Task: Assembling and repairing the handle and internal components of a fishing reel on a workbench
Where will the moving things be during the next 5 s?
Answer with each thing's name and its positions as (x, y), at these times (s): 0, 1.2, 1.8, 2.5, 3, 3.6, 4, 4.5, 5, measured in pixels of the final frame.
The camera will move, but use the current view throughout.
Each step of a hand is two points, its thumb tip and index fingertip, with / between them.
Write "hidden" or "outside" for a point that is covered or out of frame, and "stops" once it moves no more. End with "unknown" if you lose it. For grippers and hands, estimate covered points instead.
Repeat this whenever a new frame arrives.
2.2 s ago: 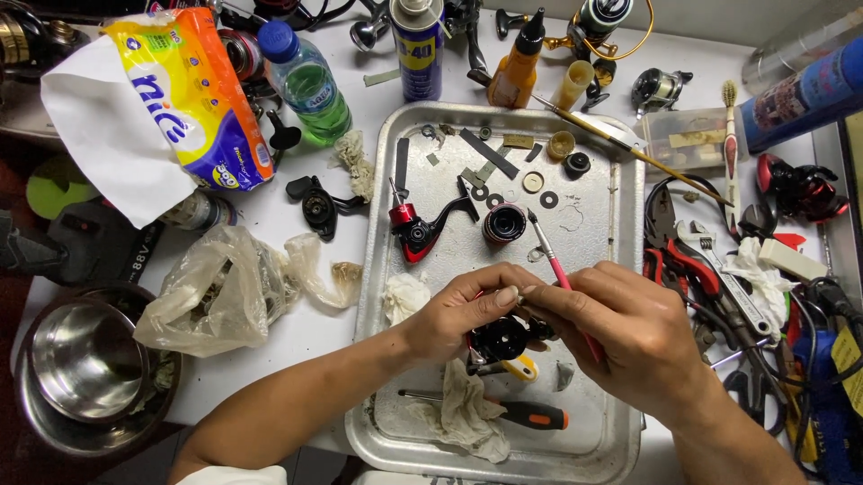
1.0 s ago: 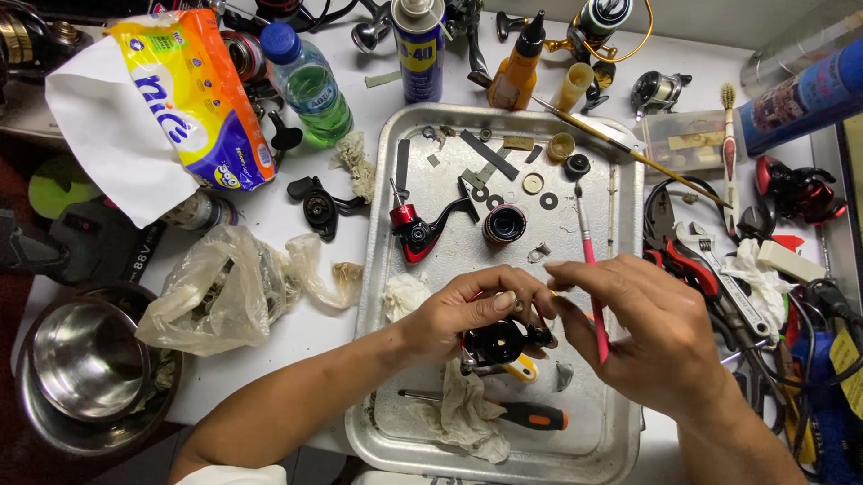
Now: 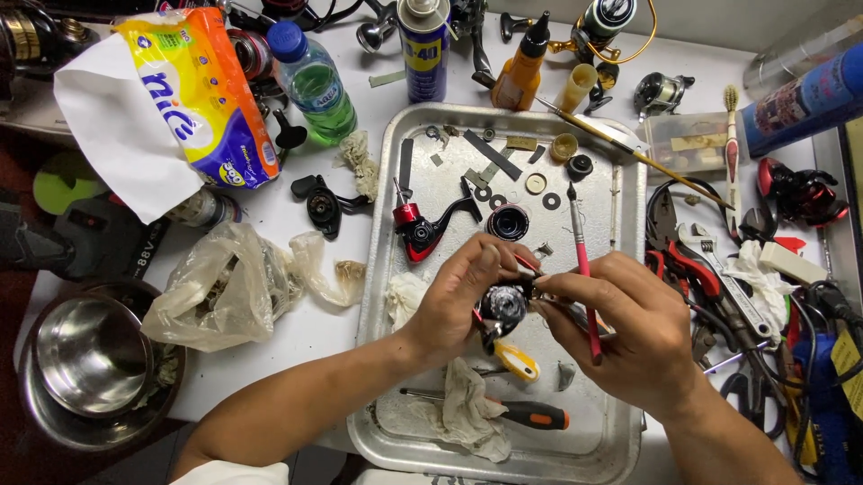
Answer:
black reel rotor with red bail wire: (503, 303) (523, 264) (534, 271) (540, 281) (540, 290) (540, 303) (542, 305) (548, 310) (541, 283)
pink-handled paintbrush: (584, 272) (607, 258) (616, 259) (620, 268) (620, 269) (612, 270) (624, 263) (615, 265) (615, 267)
left hand: (490, 253)/(513, 267) (527, 280)/(502, 234) (515, 263)/(513, 239) (514, 263)/(523, 243) (513, 254)/(528, 246) (512, 247)/(533, 250) (521, 262)/(537, 252) (539, 288)/(542, 256) (520, 267)/(525, 244)
right hand: (535, 304)/(545, 281) (587, 293)/(585, 269) (584, 295)/(587, 273) (565, 304)/(580, 281) (560, 300)/(580, 279) (553, 295)/(566, 269) (569, 282)/(579, 258) (562, 292)/(574, 267) (561, 291)/(572, 270)

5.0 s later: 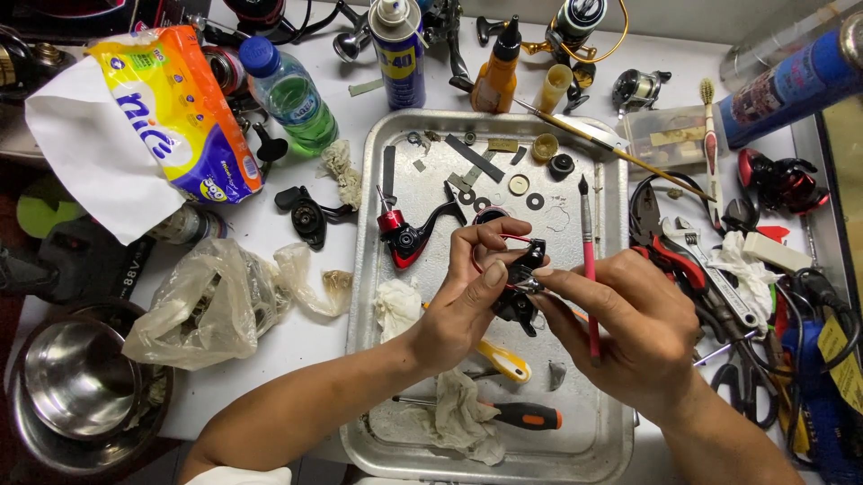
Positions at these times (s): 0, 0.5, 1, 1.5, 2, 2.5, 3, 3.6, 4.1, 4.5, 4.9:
black reel rotor with red bail wire: (519, 286) (516, 289) (509, 294) (510, 297) (511, 293) (510, 286) (500, 275) (437, 261) (407, 272) (414, 267) (415, 286)
pink-handled paintbrush: (589, 267) (584, 269) (617, 319) (609, 327) (609, 336) (619, 328) (665, 312) (632, 181) (598, 192) (568, 221) (557, 294)
left hand: (498, 270)/(503, 247) (493, 270)/(502, 251) (483, 254)/(503, 245) (490, 262)/(500, 250) (492, 267)/(501, 247) (489, 263)/(497, 242) (481, 260)/(487, 228) (378, 195)/(443, 204) (334, 285)/(396, 219) (426, 314)/(391, 199) (438, 339)/(394, 242)
right hand: (538, 293)/(547, 272) (529, 310)/(542, 276) (619, 351)/(581, 302) (605, 349)/(563, 305) (600, 355)/(560, 313) (624, 352)/(578, 305) (672, 332)/(627, 283) (635, 216)/(617, 181) (581, 215)/(602, 184) (558, 222)/(561, 212) (577, 318)/(563, 310)

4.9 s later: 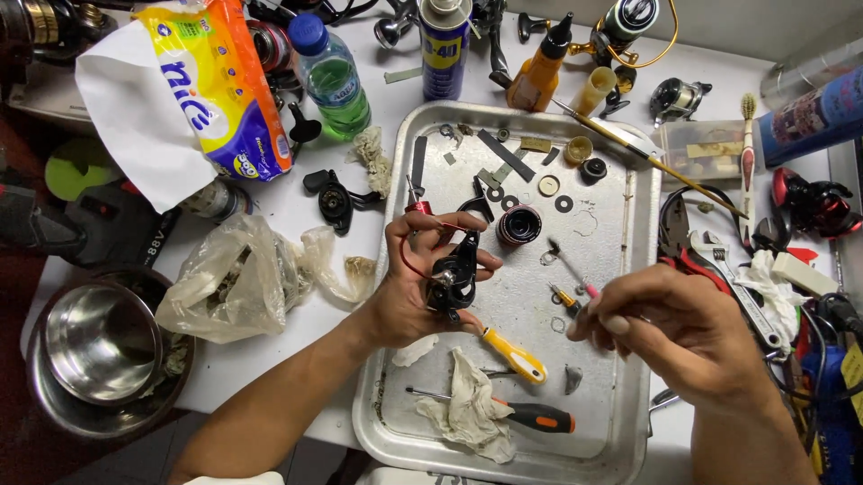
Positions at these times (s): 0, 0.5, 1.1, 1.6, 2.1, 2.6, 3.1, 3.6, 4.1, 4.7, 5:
black reel rotor with red bail wire: (453, 278) (456, 283) (463, 292) (465, 298) (467, 301) (469, 304) (474, 304) stops
pink-handled paintbrush: (597, 296) (616, 320) (552, 335) (541, 341) (549, 342) (546, 345) (547, 354) (548, 348) (546, 345) (544, 351) (554, 346)
left hand: (471, 332)/(435, 231) (488, 324)/(440, 247) (442, 330)/(455, 227) (448, 340)/(461, 243) (447, 345)/(464, 245) (456, 349)/(465, 246) (466, 345)/(471, 251) (466, 347)/(476, 253) (472, 350)/(478, 255) (468, 352)/(480, 255) (449, 347)/(473, 256)
right hand: (618, 323)/(602, 314) (620, 333)/(588, 316) (557, 346)/(536, 335) (546, 354)/(521, 339) (559, 355)/(533, 342) (549, 355)/(519, 349) (551, 363)/(520, 360) (549, 355)/(524, 352) (546, 349)/(522, 347) (549, 356)/(522, 353) (566, 356)/(534, 351)

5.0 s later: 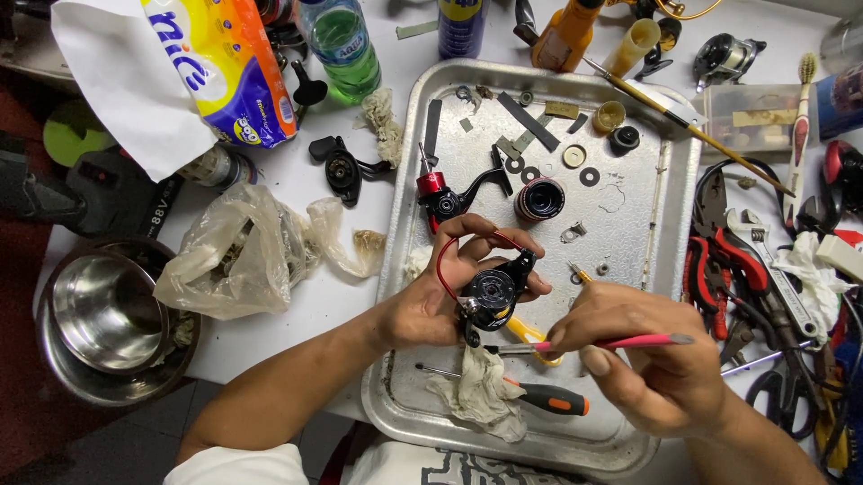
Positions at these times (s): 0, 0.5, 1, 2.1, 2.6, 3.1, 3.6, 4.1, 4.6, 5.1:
black reel rotor with red bail wire: (492, 292) (472, 292) (469, 276) (481, 259) (495, 260) (489, 261) (494, 273) (496, 276) (499, 285) (501, 290)
pink-handled paintbrush: (583, 345) (718, 275) (668, 174) (552, 202) stops
left hand: (462, 336)/(490, 236) (422, 302)/(500, 222) (424, 296)/(484, 202) (483, 310)/(454, 182) (515, 310)/(470, 218) (516, 313)/(463, 228) (506, 323)/(470, 233) (504, 327)/(480, 234) (501, 336)/(485, 251) (507, 342)/(486, 259)
right hand: (592, 352)/(555, 343) (731, 307)/(702, 271) (655, 200)/(648, 189) (561, 210)/(569, 190) (542, 296)/(537, 287) (523, 298)/(517, 299) (519, 321)/(526, 319) (519, 329)/(526, 324) (526, 343)/(530, 329) (534, 344)/(539, 318)

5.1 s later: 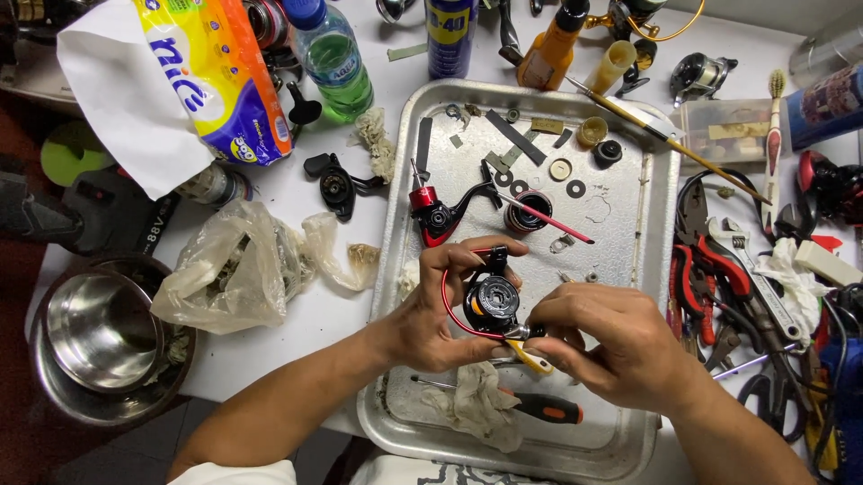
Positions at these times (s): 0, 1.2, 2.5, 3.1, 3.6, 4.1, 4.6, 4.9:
black reel rotor with red bail wire: (494, 298) (490, 293) (466, 283) (467, 255) (474, 269) (477, 288) (474, 299) (475, 297)
left hand: (501, 349)/(478, 268) (487, 339)/(484, 267) (506, 318)/(461, 263) (453, 270)/(456, 196) (445, 260)/(469, 207) (447, 258)/(492, 227) (433, 267)/(499, 235) (438, 265)/(497, 233)
right hand: (527, 350)/(531, 324) (528, 339)/(528, 314) (513, 319)/(503, 298) (674, 218)/(678, 220) (644, 243)/(653, 224) (659, 231)/(658, 224) (648, 226)/(655, 219) (639, 225)/(657, 216)

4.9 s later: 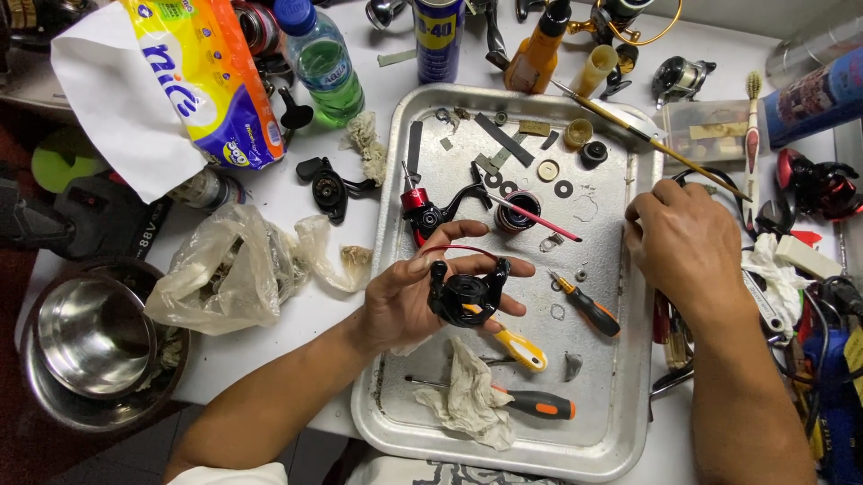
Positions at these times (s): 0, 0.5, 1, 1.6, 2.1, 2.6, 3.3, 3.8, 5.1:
black reel rotor with red bail wire: (465, 295) (494, 297) (489, 288) (477, 274) (473, 275) (474, 278) (432, 234) (430, 239) (436, 247)
yellow screwdriver: (502, 335) (502, 335) (502, 335) (502, 335) (502, 335) (502, 335) (497, 331) (583, 283) (581, 291)
left hand: (428, 263)/(486, 232) (479, 307)/(493, 243) (484, 312)/(487, 244) (484, 306)/(466, 230) (486, 308)/(469, 232) (487, 312)/(469, 231) (426, 249)/(411, 185) (419, 248)/(410, 185) (428, 258)/(423, 189)
right hand: (625, 224)/(642, 214) (523, 324)/(533, 305) (511, 322)/(524, 307) (503, 317)/(517, 296) (514, 308)/(516, 295) (515, 308)/(514, 299) (490, 342)/(521, 335) (594, 303)/(598, 277) (589, 307)/(593, 280)

